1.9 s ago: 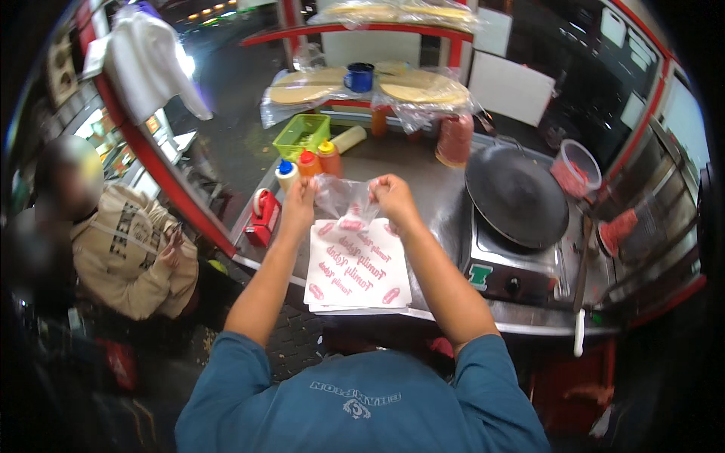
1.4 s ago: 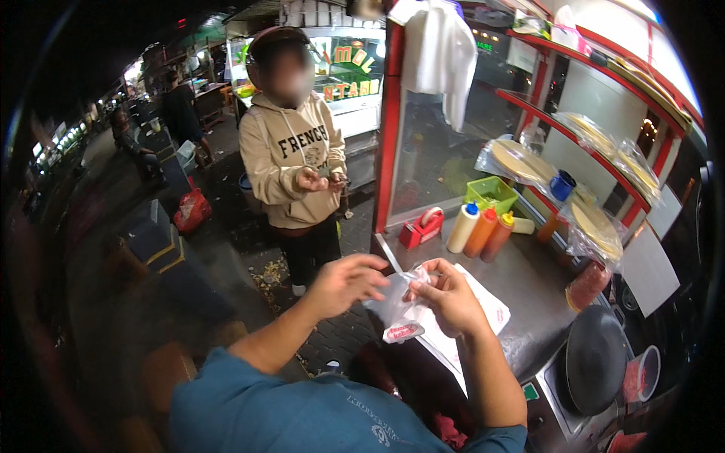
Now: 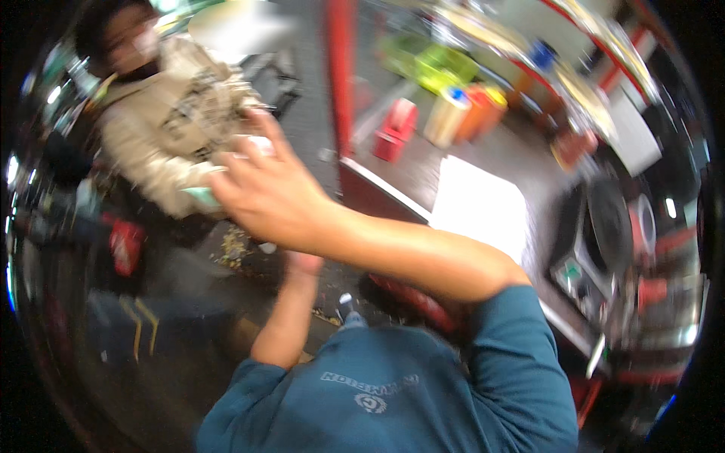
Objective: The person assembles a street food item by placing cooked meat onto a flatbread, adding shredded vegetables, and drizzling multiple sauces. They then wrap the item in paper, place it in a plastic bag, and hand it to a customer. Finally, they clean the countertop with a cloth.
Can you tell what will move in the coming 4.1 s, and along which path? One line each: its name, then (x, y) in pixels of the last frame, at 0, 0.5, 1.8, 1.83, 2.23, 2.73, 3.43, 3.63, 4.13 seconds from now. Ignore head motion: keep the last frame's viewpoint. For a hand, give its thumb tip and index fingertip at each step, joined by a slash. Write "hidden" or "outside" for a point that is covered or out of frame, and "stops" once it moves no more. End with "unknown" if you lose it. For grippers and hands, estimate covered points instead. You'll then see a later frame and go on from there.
clear plastic bag with wrapped kebab: (301, 184) (286, 153) stops
green banknote: (204, 197) (392, 289) hidden hidden hidden hidden hidden hidden hidden
small bunch of banknotes: hidden hidden hidden hidden (494, 318) (491, 351) (476, 328) (482, 327) (505, 310)
left hand: (275, 217)/(297, 198) (396, 290)/(411, 271) (472, 337)/(483, 334) (472, 336)/(484, 332) (497, 329)/(508, 306) (488, 343)/(498, 343) (478, 318)/(484, 325) (491, 313)/(492, 322) (505, 308)/(506, 312)
right hand: (225, 202)/(223, 188) (400, 301)/(400, 294) (497, 336)/(494, 332) (499, 323)/(498, 317) (497, 327)/(498, 323) (482, 290)/(484, 290) (507, 341)/(512, 331) (507, 336)/(509, 331) (508, 338)/(505, 329)

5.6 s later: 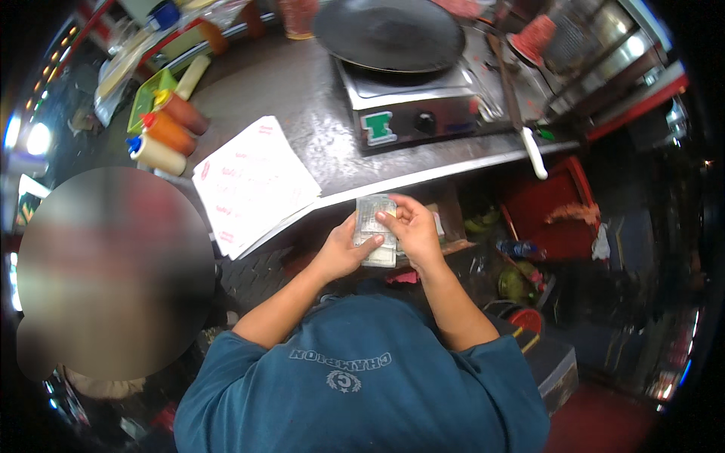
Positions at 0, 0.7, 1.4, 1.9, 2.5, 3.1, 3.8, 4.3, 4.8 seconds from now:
small bunch of banknotes: (376, 230) (166, 324) hidden hidden hidden hidden hidden hidden hidden
wooden cash drawer: (436, 229) (436, 229) (436, 229) (436, 229) (416, 194) hidden hidden hidden hidden
stack of printed wrapping papers: (254, 187) (254, 187) (254, 187) (254, 187) (248, 192) (169, 140) (123, 57) (117, 65) (117, 65)
pink cleaning cloth: (402, 277) (402, 277) (402, 277) (402, 277) (399, 238) (394, 218) stops
blue enamel mug: (163, 15) (163, 15) (163, 15) (163, 15) (163, 15) (163, 15) (163, 15) (156, 4) (127, 40)
left hand: (378, 232)/(376, 212) (308, 320)/(308, 308) (316, 310)/(321, 301) (191, 181)/(178, 181) (206, 195)/(191, 188) (130, 127)/(115, 108) (107, 51)/(90, 44) outside (97, 72)/(101, 51)
right hand: (377, 215)/(380, 205) (154, 313)/(151, 295) (283, 352)/(277, 341) (410, 269)/(406, 266) (398, 236)/(393, 229) (394, 215)/(391, 213) (407, 210)/(406, 207) (408, 209)/(405, 209) (407, 213)/(404, 217)

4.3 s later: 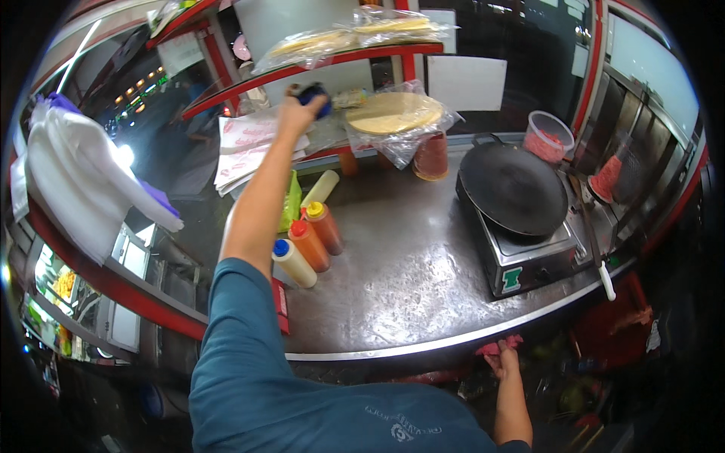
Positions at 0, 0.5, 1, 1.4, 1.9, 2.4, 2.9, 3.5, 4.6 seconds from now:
pink cleaning cloth: (498, 347) (501, 349) (506, 352) (574, 331) (555, 187) (513, 206) (429, 329) (416, 243) (508, 374)
blue enamel mug: (315, 101) (281, 127) stops
white sauce bottle with blue cap: (294, 263) (294, 263) (293, 257) (334, 224) (355, 216) stops
orange sauce bottle with red cap: (309, 246) (309, 246) (314, 241) (349, 205) (360, 196) stops
red sauce bottle with yellow cap: (324, 228) (324, 228) (328, 225) (335, 183) stops
left hand: (325, 98)/(292, 86) (262, 148)/(261, 124) (303, 269)/(287, 254) (349, 241)/(332, 230) (427, 389)/(433, 380) (372, 382)/(371, 381) (349, 348)/(357, 344) (293, 342)/(297, 337) (481, 264)/(475, 281)
right hand: (500, 340)/(497, 340) (502, 344)/(497, 346) (498, 356)/(497, 357) (570, 336)/(565, 320) (549, 175)/(554, 167) (522, 201)/(507, 195) (449, 333)/(436, 312) (405, 255)/(415, 242) (495, 395)/(476, 392)

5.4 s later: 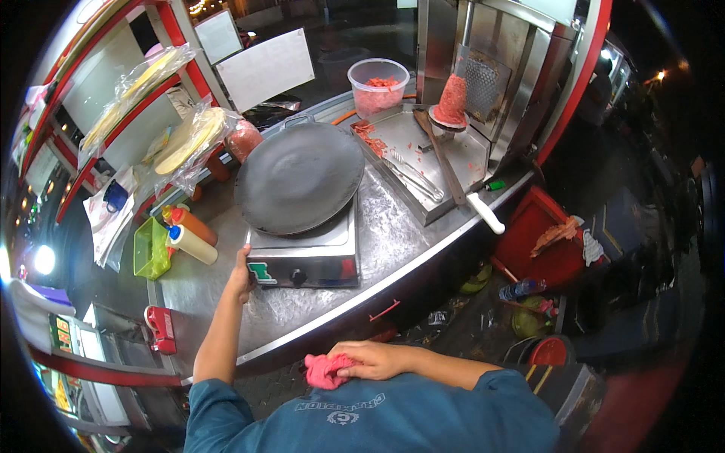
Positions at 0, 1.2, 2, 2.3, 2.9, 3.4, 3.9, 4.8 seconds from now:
pink cleaning cloth: (327, 370) hidden hidden (324, 129) (287, 159) (307, 156) (338, 173) (349, 179)
steel gas stove with round black pan: (301, 247) (300, 293) (300, 274) (292, 279) (282, 269) stops
left hand: (246, 246)/(260, 257) (252, 322)/(255, 329) (331, 308)/(295, 287) (305, 319)/(265, 304) (254, 342)/(244, 340) (259, 336)/(251, 334) (260, 334)/(253, 332) (308, 414)/(313, 417)
right hand: (341, 376)/(327, 363) (356, 117)/(357, 118) (338, 139)/(338, 140) (330, 130)/(333, 131) (299, 177)/(291, 175) (317, 156)/(310, 158) (345, 162)/(336, 169) (348, 174)/(339, 170)

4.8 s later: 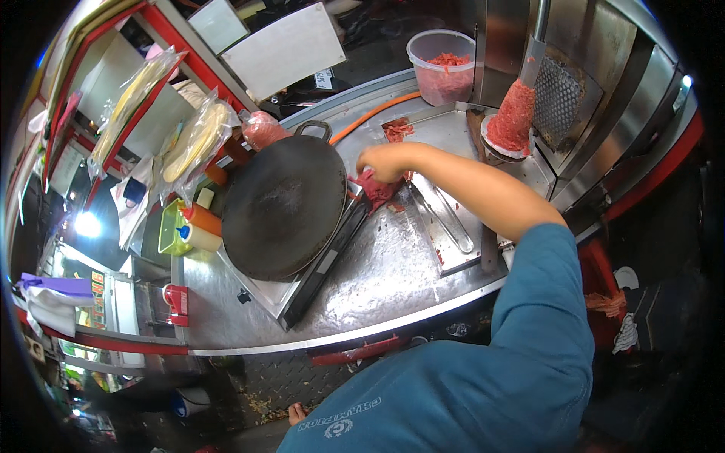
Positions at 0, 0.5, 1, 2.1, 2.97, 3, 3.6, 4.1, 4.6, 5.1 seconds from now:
pink cleaning cloth: (375, 188) (384, 184) (384, 184) (393, 197) (361, 245) (348, 269) (309, 364) (473, 304) (331, 384) (350, 370)
steel gas stove with round black pan: (283, 283) (283, 283) (283, 283) (283, 283) (283, 283) (283, 283) (283, 283) (283, 283) (284, 268) (349, 282)
left hand: (296, 400)/(300, 402) (290, 365)/(297, 367) (310, 387)/(313, 388) (323, 397)/(323, 397) (287, 379)/(288, 377) (284, 376)/(284, 374) (294, 379)/(292, 375) (260, 377)/(270, 377) (232, 251)/(236, 246) (308, 309)/(301, 300)
right hand: (372, 185)/(363, 177) (401, 157)/(397, 149) (405, 213)/(403, 209) (400, 187)/(398, 180) (360, 263)/(355, 250) (344, 277)/(338, 266) (323, 371)/(307, 364) (476, 316)/(470, 295) (341, 393)/(329, 385) (355, 379)/(352, 369)

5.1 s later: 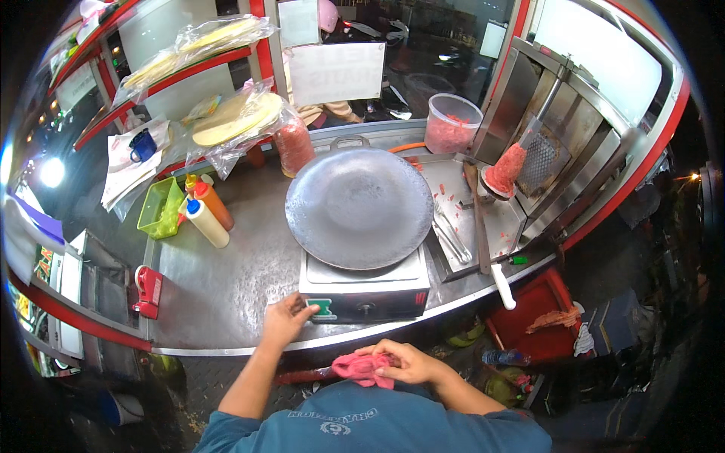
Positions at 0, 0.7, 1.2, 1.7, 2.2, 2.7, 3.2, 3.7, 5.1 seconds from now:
pink cleaning cloth: (362, 368) (279, 305) (261, 305) (261, 305) (261, 305) (261, 305) (275, 279) (315, 174) hidden
steel gas stove with round black pan: (365, 283) (390, 268) stops
plastic-wrapped meat log: (293, 145) (293, 145) (293, 145) (293, 145) (294, 164) (248, 168) stops
left hand: (317, 309)/(306, 301) (242, 301)/(249, 296) (200, 344)/(197, 346) (201, 345)/(198, 346) (201, 346)/(197, 346) (196, 342)/(192, 345) stops
right hand: (376, 371)/(373, 362) (286, 326)/(287, 306) (266, 180)/(275, 171) (252, 166)/(257, 154) (300, 148)/(321, 137) (261, 164)/(269, 155) (275, 272)/(285, 256) (309, 179)/(332, 170) (326, 156)/(333, 153)

